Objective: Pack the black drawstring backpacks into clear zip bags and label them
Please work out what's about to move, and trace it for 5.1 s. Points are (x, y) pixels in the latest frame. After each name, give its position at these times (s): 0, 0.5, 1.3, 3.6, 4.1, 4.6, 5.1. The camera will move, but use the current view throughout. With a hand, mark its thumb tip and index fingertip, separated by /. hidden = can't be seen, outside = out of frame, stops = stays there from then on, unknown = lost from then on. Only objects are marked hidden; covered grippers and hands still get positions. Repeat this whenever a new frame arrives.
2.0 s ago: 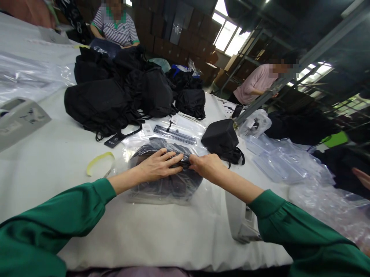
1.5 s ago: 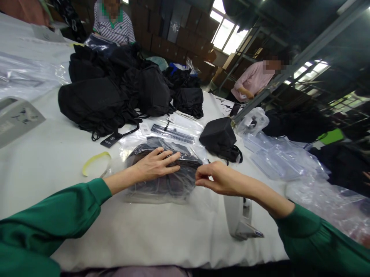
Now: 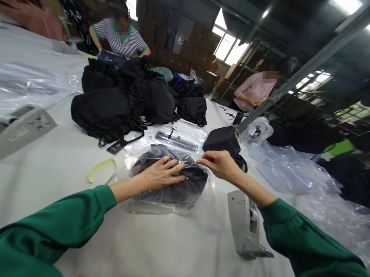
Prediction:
black backpack packed in clear zip bag: (168, 182) (166, 181) (168, 177) (170, 180) (164, 181) (161, 178) (166, 176)
left hand: (173, 177)/(185, 176) (168, 177)/(173, 170) (139, 162)/(136, 164) (150, 162)/(152, 153) stops
right hand: (195, 163)/(201, 167) (181, 169)/(179, 157) (156, 173)/(162, 152) unknown

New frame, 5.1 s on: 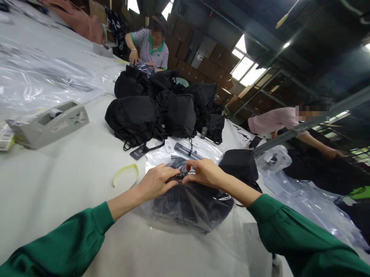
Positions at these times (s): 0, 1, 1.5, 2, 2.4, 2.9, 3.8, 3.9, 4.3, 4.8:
black backpack packed in clear zip bag: (190, 199) (202, 205) (209, 240) (199, 249) stops
yellow label backing strip: (124, 169) (124, 169) (124, 169) (133, 169) (177, 173) (186, 213) (193, 246) (194, 249) (196, 246) (126, 177)
white barcode label: hidden hidden hidden hidden (183, 211) (200, 231) (206, 253) (205, 254) (215, 244) (224, 236)
white barcode label: hidden hidden hidden hidden hidden hidden outside outside (185, 264) (213, 236)
left hand: (176, 182)/(179, 174) (184, 193)/(182, 184) outside/(267, 262) (149, 182)/(144, 183) (187, 214)/(178, 184) (198, 233)/(196, 238) (199, 251)/(192, 255) (197, 250)/(193, 254) (193, 239)/(183, 252) (133, 174)/(123, 178)
right hand: (184, 178)/(187, 169) (223, 193)/(217, 184) unknown

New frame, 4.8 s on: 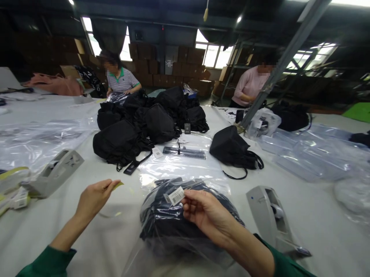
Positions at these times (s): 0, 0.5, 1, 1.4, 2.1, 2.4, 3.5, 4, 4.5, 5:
black backpack packed in clear zip bag: (185, 223) (185, 223) (185, 223) (185, 223) (185, 223) (185, 223) (185, 223) (185, 223) (185, 223) (192, 213)
yellow label backing strip: (116, 189) (122, 196) (119, 186) (121, 193) (123, 191) stops
white barcode label: (176, 196) (181, 192) (168, 190) (169, 186) (163, 138) (128, 155) (174, 194) (175, 191) (185, 203) (202, 186)
white barcode label: (167, 199) (173, 195) (158, 201) (114, 193) (156, 170) (130, 196) hidden (126, 201) (142, 202) (155, 208)
left hand: (118, 184)/(113, 190) (130, 179)/(130, 177) (157, 196)/(155, 198) (118, 190)/(114, 192) (144, 173)/(151, 167) (161, 187)/(163, 185) (168, 180)/(166, 189) (172, 194)/(168, 198) (181, 203)/(179, 209) (187, 209)/(193, 195)
right hand: (183, 190)/(185, 198) (188, 186)/(189, 192) (176, 183)/(177, 188) (175, 179)/(176, 185) (152, 165)/(165, 140) (129, 192)/(129, 159) (190, 200)/(180, 190) (189, 201)/(181, 192) (189, 198)/(191, 203) (204, 181)/(206, 187)

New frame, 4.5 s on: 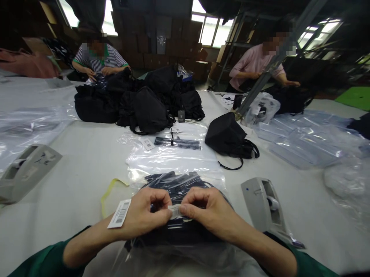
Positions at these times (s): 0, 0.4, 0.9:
black backpack packed in clear zip bag: (180, 219) (186, 212) (183, 217)
white barcode label: (176, 211) (197, 183) (177, 187)
white barcode label: (120, 214) (141, 213) (144, 224)
left hand: (171, 211)/(168, 217) (179, 211)/(187, 194) (184, 234)/(190, 204)
right hand: (180, 206)/(183, 210) (199, 178)/(201, 184) (177, 182)/(183, 191)

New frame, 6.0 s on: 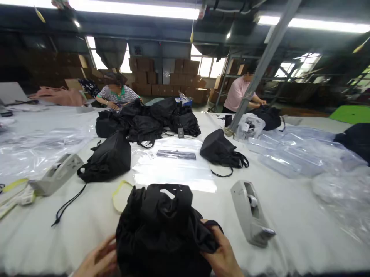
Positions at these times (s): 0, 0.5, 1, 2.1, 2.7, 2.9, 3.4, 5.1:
white barcode label: hidden (152, 176) (138, 143) (131, 244) (96, 259) (99, 272) outside hidden
black drawstring backpack: (162, 231) (161, 240) (163, 208) (158, 209) (155, 214) (156, 212) (157, 213) (164, 227)
left hand: (111, 247)/(116, 235) (163, 198)/(162, 194) (168, 138)/(162, 134) (160, 204)/(161, 190) (138, 204)/(128, 215) (121, 218)/(117, 220) (132, 242)/(129, 211) (144, 168)/(148, 171)
right hand: (198, 242)/(197, 226) (195, 238)/(195, 222) (191, 198)/(194, 185) (169, 225)/(180, 208) (158, 244)/(170, 221) (158, 244)/(169, 221) (166, 246)/(176, 220) (204, 193)/(195, 194)

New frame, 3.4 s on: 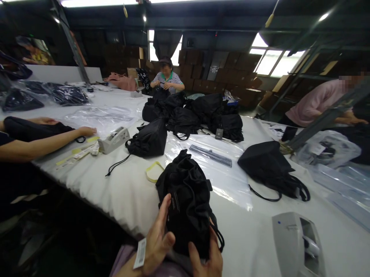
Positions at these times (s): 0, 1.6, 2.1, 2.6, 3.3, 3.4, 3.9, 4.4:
white barcode label: (140, 253) hidden (170, 174) (158, 173) (167, 210) (169, 205) (179, 168) (185, 168)
black drawstring backpack: (186, 204) (191, 220) (190, 222) (190, 223) (186, 234) (185, 235) (189, 216) (189, 216)
left hand: (169, 220)/(165, 191) (183, 157)/(185, 161) (191, 178)/(190, 185) (179, 171)/(176, 171) (190, 206)/(192, 203) (191, 206)/(189, 205) (197, 169)/(197, 168) (196, 171)/(196, 167)
right hand: (191, 240)/(208, 221) (252, 209)/(234, 204) (227, 189)/(227, 188) (210, 172)/(208, 174) (206, 204)/(205, 206) (204, 204)/(203, 207) (214, 176)/(214, 177) (209, 174)/(211, 175)

